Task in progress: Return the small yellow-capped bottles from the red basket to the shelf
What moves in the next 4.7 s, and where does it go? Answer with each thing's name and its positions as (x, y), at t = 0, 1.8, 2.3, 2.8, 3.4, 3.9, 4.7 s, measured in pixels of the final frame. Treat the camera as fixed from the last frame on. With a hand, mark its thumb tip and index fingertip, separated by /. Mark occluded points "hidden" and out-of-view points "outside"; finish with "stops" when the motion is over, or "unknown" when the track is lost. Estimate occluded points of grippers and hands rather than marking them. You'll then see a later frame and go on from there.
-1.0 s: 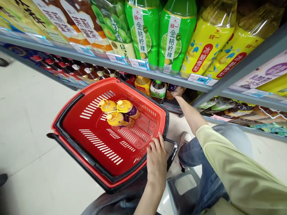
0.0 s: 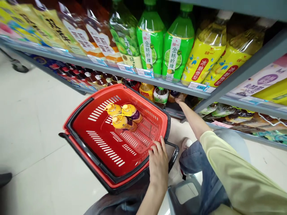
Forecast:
yellow-capped milk tea bottle: (132, 113) (133, 119) (138, 137) (181, 119) (206, 123) (197, 133) (175, 128)
left hand: (161, 153)/(161, 139) (142, 152)/(144, 142) (127, 141)/(111, 123) (179, 164)/(155, 132) (201, 167)/(181, 144) (176, 181)/(176, 147) (151, 157)/(165, 139)
right hand: (174, 98)/(177, 97) (125, 120)/(129, 118) (136, 148)/(137, 114) (228, 94)/(182, 86) (258, 83)/(205, 70) (267, 70)/(204, 73) unknown

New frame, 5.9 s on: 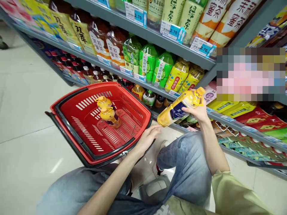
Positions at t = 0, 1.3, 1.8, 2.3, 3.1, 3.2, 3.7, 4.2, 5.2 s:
yellow-capped milk tea bottle: (180, 107) (167, 108) (168, 107) (168, 106) (169, 105) (169, 105) (169, 106) stops
left hand: (160, 127)/(162, 127) (147, 139)/(147, 130) (146, 139)/(148, 129) (147, 138)/(148, 130) (145, 140)/(148, 131) (145, 141)/(148, 131) (143, 138)/(144, 130) (111, 122)/(109, 111) (112, 116)/(108, 112)
right hand: (183, 107)/(191, 92) (163, 107)/(169, 100) unknown

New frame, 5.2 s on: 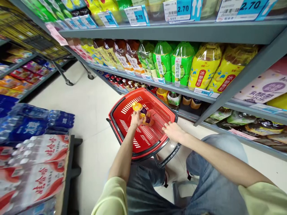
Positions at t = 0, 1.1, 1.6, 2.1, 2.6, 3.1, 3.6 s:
yellow-capped milk tea bottle: (145, 119) (147, 127) (154, 132) (172, 119) (183, 127) (172, 119) (169, 117)
left hand: (143, 117)/(140, 114) (144, 128)/(143, 120) (150, 146)/(140, 114) (171, 159)/(154, 125) (170, 183)/(179, 137) (164, 144)/(154, 125) (164, 145)/(152, 124)
right hand: (167, 133)/(165, 130) (152, 141)/(150, 118) (147, 142)/(154, 117) (195, 94)/(173, 96) (204, 90)/(171, 90) (199, 83)/(177, 88) (197, 93)/(181, 91)

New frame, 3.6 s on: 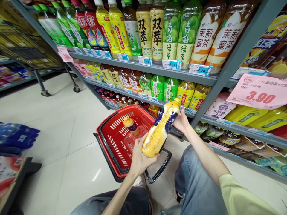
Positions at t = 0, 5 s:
yellow-capped milk tea bottle: (161, 128) (171, 123)
left hand: (157, 153)/(148, 134) (130, 118)/(119, 119)
right hand: (182, 109)/(171, 108) (164, 158)/(158, 153)

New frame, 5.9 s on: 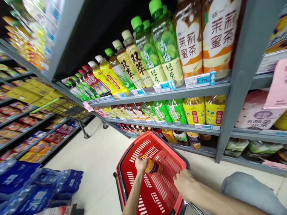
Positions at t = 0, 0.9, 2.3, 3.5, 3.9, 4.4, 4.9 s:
yellow-capped milk tea bottle: (151, 166) outside (192, 174) (197, 181) (218, 176) (227, 169) (208, 161)
left hand: (146, 157)/(142, 155) outside/(146, 169) (190, 209)/outside outside/(179, 201) outside/(188, 188) (202, 200)/(199, 182) (190, 204)/(190, 181)
right hand: (186, 197)/(178, 186) outside/(153, 173) (203, 126)/(189, 127) (207, 165)/(193, 142) (222, 162)/(214, 135) (225, 171)/(221, 140) (211, 171)/(204, 153)

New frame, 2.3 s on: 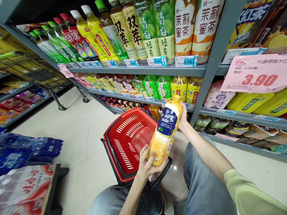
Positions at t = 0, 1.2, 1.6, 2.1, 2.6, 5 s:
yellow-capped milk tea bottle: (165, 131) (168, 137) (182, 133) (189, 132) (179, 130) (186, 115)
left hand: (160, 153)/(168, 158) (170, 167)/(154, 151) (179, 167)/(162, 144) (169, 151)/(170, 142) (161, 155)/(164, 143) (158, 157)/(163, 145)
right hand: (180, 101)/(170, 101) (176, 123)/(170, 113) (185, 121)/(185, 108) (187, 132)/(191, 115) (180, 136)/(178, 125) (181, 111)/(190, 107)

